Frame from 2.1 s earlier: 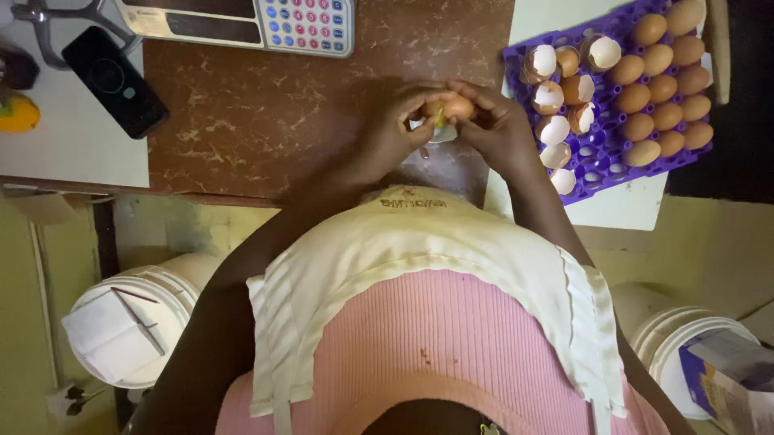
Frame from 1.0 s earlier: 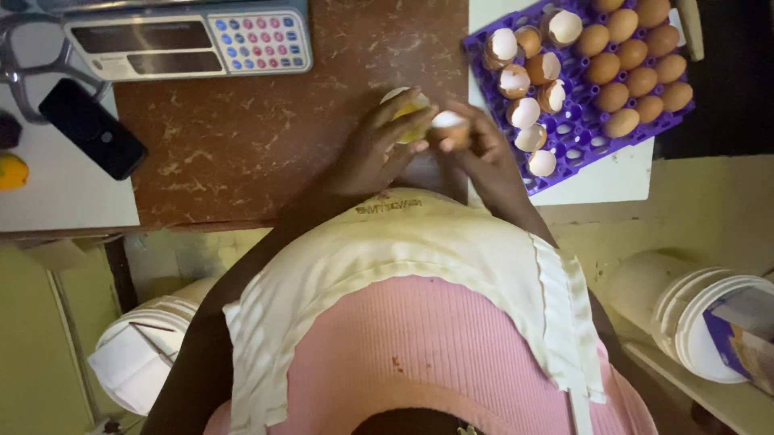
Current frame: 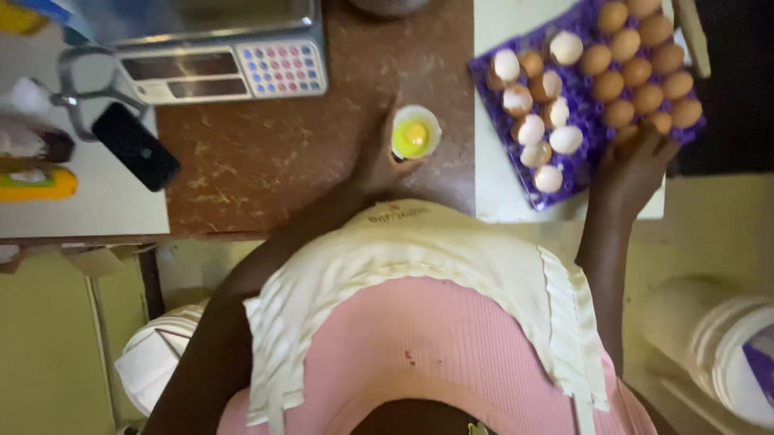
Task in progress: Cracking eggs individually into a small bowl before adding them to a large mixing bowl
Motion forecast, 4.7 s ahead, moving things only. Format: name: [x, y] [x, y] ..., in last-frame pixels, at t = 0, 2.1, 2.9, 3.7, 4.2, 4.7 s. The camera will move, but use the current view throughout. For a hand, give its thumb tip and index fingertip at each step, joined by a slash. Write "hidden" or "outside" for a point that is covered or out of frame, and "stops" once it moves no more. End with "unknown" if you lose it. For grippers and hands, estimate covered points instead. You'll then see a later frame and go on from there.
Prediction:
small white bowl: [415, 133] hidden [407, 153] stops
brown egg: [625, 135] [563, 138] [456, 147] [450, 127] [410, 138] [402, 145]
right hand: [617, 146]/[642, 128] [563, 143]/[567, 118] [451, 149]/[445, 145] [448, 141]/[454, 114] [411, 147]/[414, 119] [413, 150]/[406, 123]

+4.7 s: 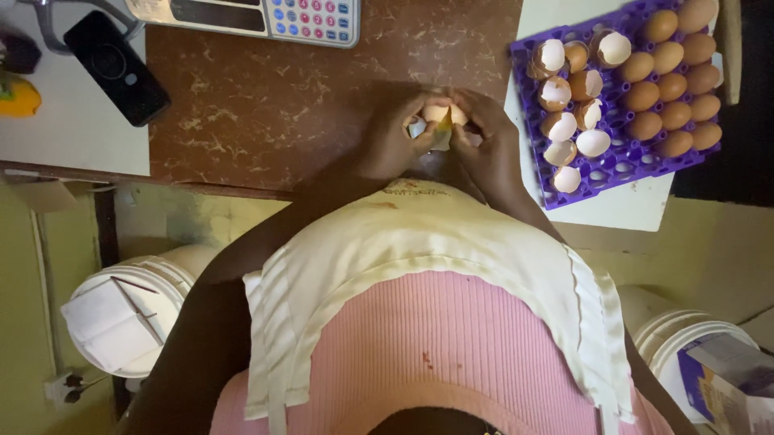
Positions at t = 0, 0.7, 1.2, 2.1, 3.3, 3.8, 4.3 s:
brown egg: [444, 114] [452, 117] [574, 134] [599, 168] stops
brown egg: [645, 126] [645, 126] [645, 126] [645, 126] [693, 95] [705, 109] [559, 105]
left hand: [440, 122]/[449, 94] [435, 121]/[446, 96] [452, 134]/[448, 97] [442, 149]/[423, 75] unknown
right hand: [453, 121]/[454, 89] [461, 133]/[476, 107] [567, 149]/[592, 131] [651, 122]/[683, 116] [694, 106]/[743, 81] [707, 114]/[760, 88] [573, 111]/[584, 84]

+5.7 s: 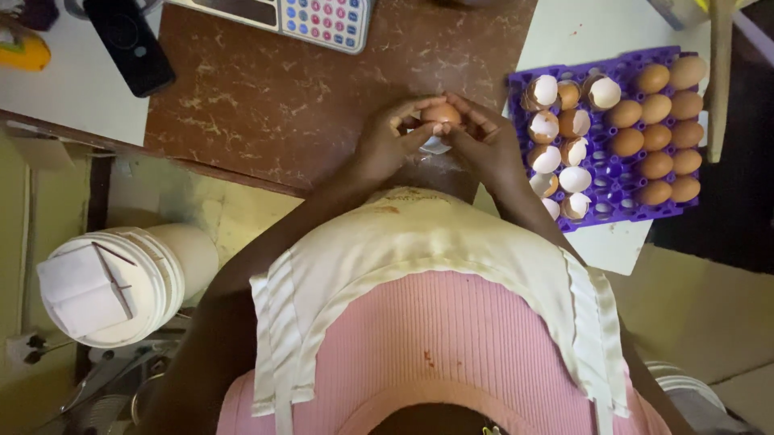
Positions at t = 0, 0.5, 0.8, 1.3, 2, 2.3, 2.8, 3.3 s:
small white bowl: [435, 140] [435, 140] [435, 140] [435, 140] [435, 140] [435, 140] [435, 140] [436, 124]
brown egg: [441, 117] [438, 122] [438, 120] [443, 109] [491, 142] [649, 130] [622, 124] [600, 118]
left hand: [440, 125]/[439, 101] [430, 125]/[438, 100] [425, 128]/[442, 112] [437, 123]/[444, 118] [466, 142]/[476, 124] [443, 150]/[456, 133] [423, 142]/[427, 125] [438, 156]/[424, 85]
right hand: [446, 125]/[455, 92] [443, 129]/[443, 102] [451, 131]/[444, 104] [455, 128]/[452, 110] [479, 166]/[498, 131] [634, 133]/[654, 123] [621, 116]/[608, 124] [637, 103]/[641, 98]

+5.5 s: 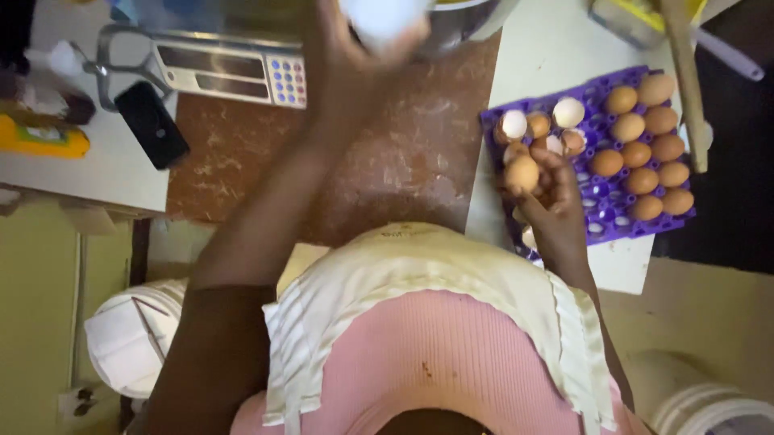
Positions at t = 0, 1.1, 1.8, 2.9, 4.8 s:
small white bowl: hidden [412, 167] [412, 167] [412, 167] outside
brown egg: [521, 174] [418, 152] [415, 153] [491, 143] [566, 116]
right hand: [515, 187]/[533, 155] [414, 161]/[412, 140] [415, 162]/[421, 134] [490, 154]/[492, 127] [591, 184]/[621, 153]

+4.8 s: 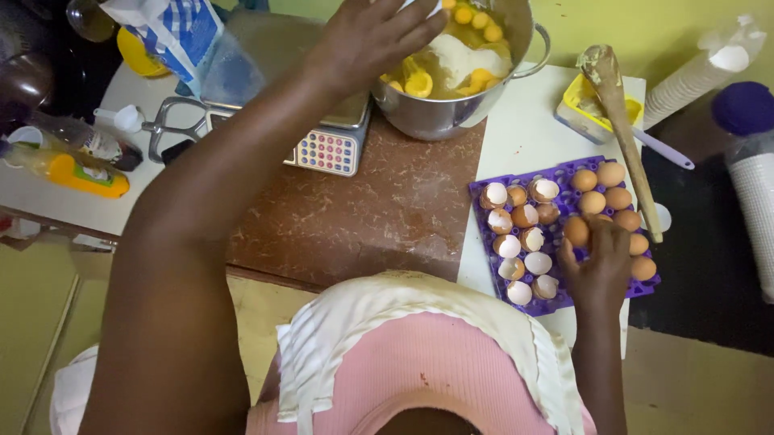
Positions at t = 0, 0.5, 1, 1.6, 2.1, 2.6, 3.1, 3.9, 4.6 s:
small white bowl: [423, 10] hidden hidden [418, 220] stops
brown egg: [577, 231] [577, 228] [544, 227] [455, 227] [447, 213] [418, 212] [415, 211] [413, 208] [434, 223]
right hand: [568, 240]/[588, 214] [566, 239]/[587, 211] [537, 237]/[555, 213] [449, 237]/[459, 215] [442, 224]/[452, 196] [426, 220]/[429, 197] [418, 220]/[416, 195] [421, 217]/[417, 204] [433, 240]/[442, 204]

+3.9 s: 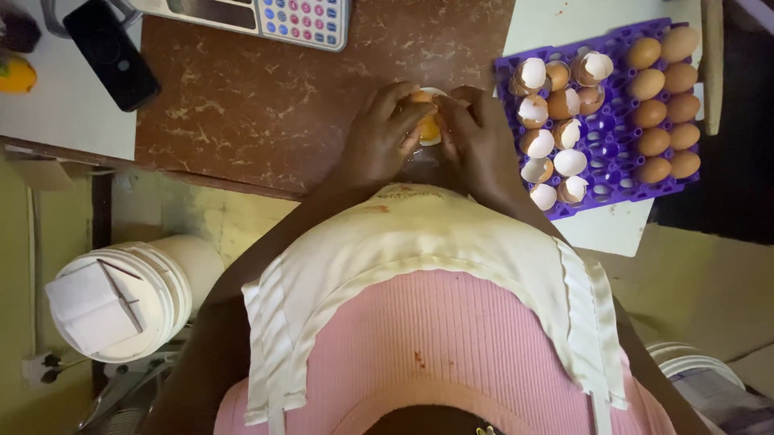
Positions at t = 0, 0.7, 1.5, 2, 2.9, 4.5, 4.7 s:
small white bowl: [427, 118] [427, 118] [427, 118] [431, 117] outside outside outside
brown egg: [426, 103] [451, 123] [560, 124] [594, 128] stops
brown egg: [653, 170] [653, 170] [653, 170] [657, 168] [687, 144] [618, 124] [545, 120]
left hand: [415, 126]/[429, 106] [442, 134]/[460, 101] [487, 151]/[504, 113] [440, 155]/[416, 73] outside outside [428, 40]/outside
right hand: [441, 116]/[437, 99] [453, 147]/[465, 96] [561, 134]/[582, 117] [638, 172]/[680, 157] [676, 149]/[714, 146] [607, 132]/[639, 101] [547, 129]/[564, 101]

